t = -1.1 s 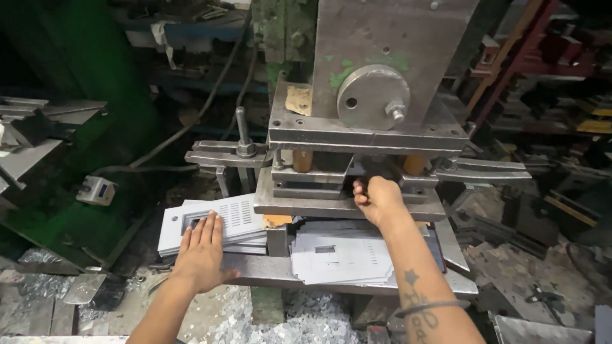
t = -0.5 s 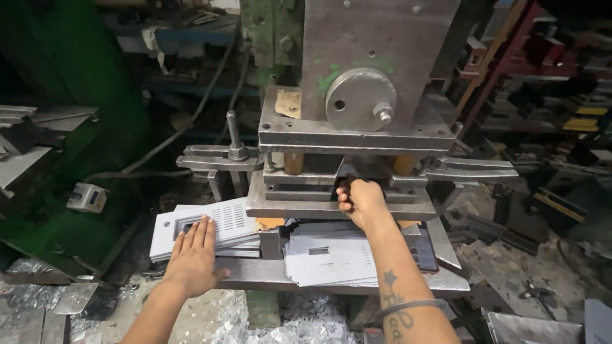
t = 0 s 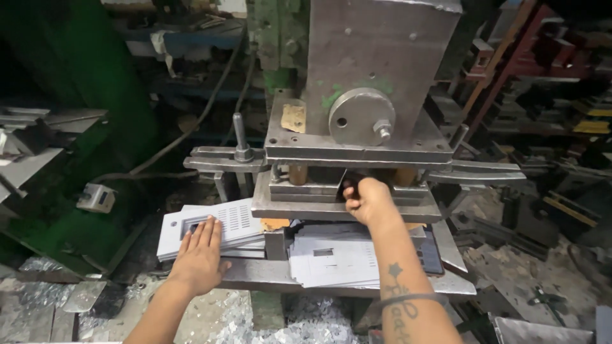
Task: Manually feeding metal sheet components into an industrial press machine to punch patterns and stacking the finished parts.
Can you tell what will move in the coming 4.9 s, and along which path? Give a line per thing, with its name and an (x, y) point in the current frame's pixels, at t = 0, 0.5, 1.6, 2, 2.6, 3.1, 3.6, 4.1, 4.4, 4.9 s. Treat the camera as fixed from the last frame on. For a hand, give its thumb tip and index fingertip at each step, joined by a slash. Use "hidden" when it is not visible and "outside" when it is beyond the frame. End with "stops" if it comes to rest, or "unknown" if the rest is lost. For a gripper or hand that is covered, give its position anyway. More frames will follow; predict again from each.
slotted grey metal plate: (355, 182) (344, 256) (337, 252) (333, 250) (333, 250) (333, 250) (333, 250) (333, 250) hidden hidden
slotted grey metal plate: (212, 226) (206, 233) (326, 258) (361, 180) (353, 169) (345, 169) (336, 178) (294, 210) (318, 251) (309, 257)
slotted grey metal plate: hidden hidden (201, 240) (205, 226) (205, 226) (205, 226) (205, 226) (190, 236) (187, 179) (176, 246)
left hand: (227, 264)/(213, 220) (188, 264)/(203, 234) (241, 266)/(230, 239) (223, 274)/(211, 224) (225, 275)/(212, 223) (221, 268)/(213, 225) (220, 262)/(214, 225) (181, 256)/(195, 233) (172, 221)/(175, 203) (169, 277)/(185, 243)
right hand: (361, 183)/(354, 178) (368, 278)/(362, 280) (349, 266)/(351, 256) (359, 197)/(354, 199) (359, 183)/(352, 177) (357, 184)/(351, 180) (360, 186)/(352, 179) (370, 224)/(361, 226) (373, 266)/(365, 277) (349, 295)/(344, 302)

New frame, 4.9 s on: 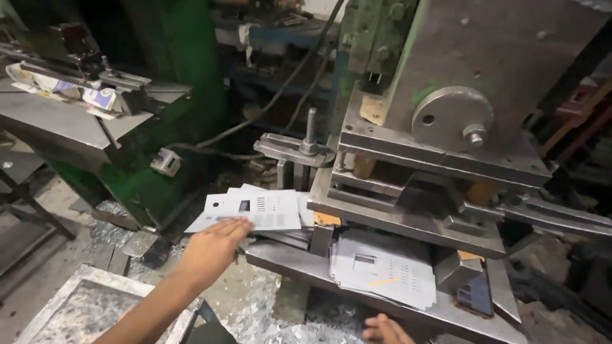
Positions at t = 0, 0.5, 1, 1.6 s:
slotted grey metal plate: (239, 223) (334, 254) (433, 207) (426, 188)
left hand: (227, 248)/(247, 222) (293, 284)/(310, 247) (274, 249)/(271, 208) (273, 251)/(270, 209)
right hand: (382, 318)/(374, 324) (363, 271)/(355, 263) (427, 233)/(418, 233) (428, 204)/(422, 198)

